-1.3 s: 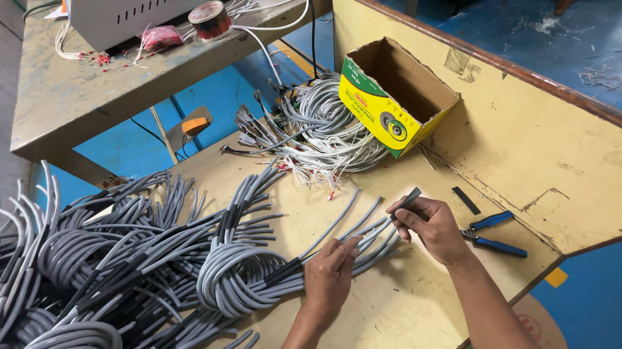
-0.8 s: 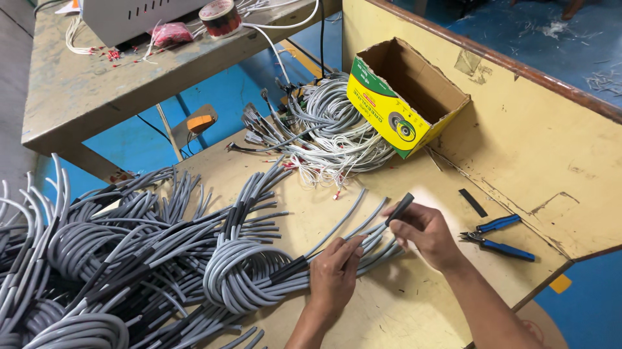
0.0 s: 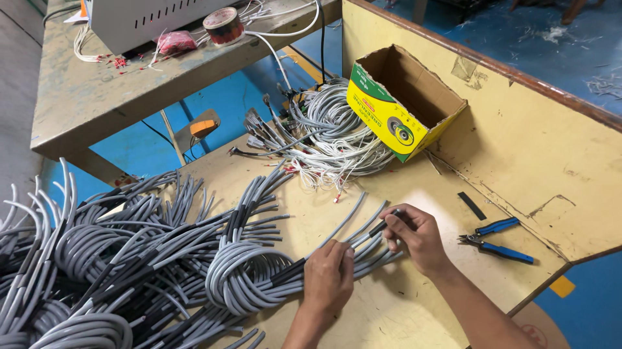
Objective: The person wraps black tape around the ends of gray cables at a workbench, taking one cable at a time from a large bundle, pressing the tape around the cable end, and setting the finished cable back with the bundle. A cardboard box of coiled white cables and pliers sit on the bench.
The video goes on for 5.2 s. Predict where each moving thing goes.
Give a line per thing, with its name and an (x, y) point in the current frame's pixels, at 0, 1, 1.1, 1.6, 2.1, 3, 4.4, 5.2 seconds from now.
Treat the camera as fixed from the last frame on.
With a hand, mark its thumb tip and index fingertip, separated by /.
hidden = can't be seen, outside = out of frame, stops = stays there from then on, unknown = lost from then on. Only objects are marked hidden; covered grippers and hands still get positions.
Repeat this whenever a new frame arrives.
black tape sleeve: (383, 225) (379, 228) (371, 232) (331, 250) (292, 269) stops
black tape sleeve: (471, 206) (471, 206) (471, 206) (471, 206) (471, 206) (450, 200) (367, 235) (371, 238)
left hand: (348, 251)/(349, 250) (382, 242)/(376, 235) (378, 242)/(370, 244) (320, 274)/(316, 269) (342, 275)/(348, 260) (356, 254)/(356, 245) (353, 251)/(353, 246) (352, 252)/(348, 250)
right hand: (389, 219)/(382, 219) (385, 222)/(380, 226) (385, 220)/(380, 223) (400, 209)/(393, 211) (382, 213)/(385, 192) (455, 200)/(460, 198) (361, 247)/(359, 242) (357, 249)/(357, 246)

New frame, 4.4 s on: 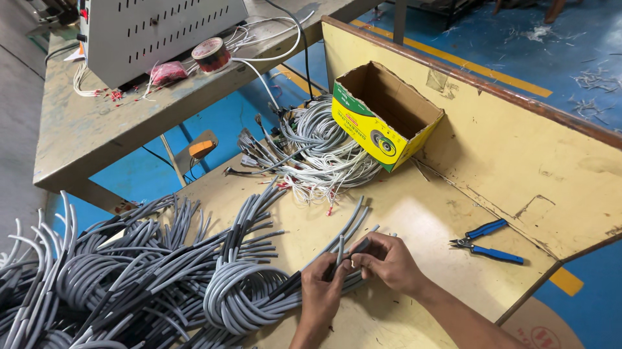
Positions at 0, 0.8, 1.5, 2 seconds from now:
black tape sleeve: (360, 246) (363, 249) (382, 228) (384, 230)
right hand: (355, 258)/(353, 253) (351, 260)/(351, 258) (377, 233)/(375, 235) (378, 239)/(375, 239)

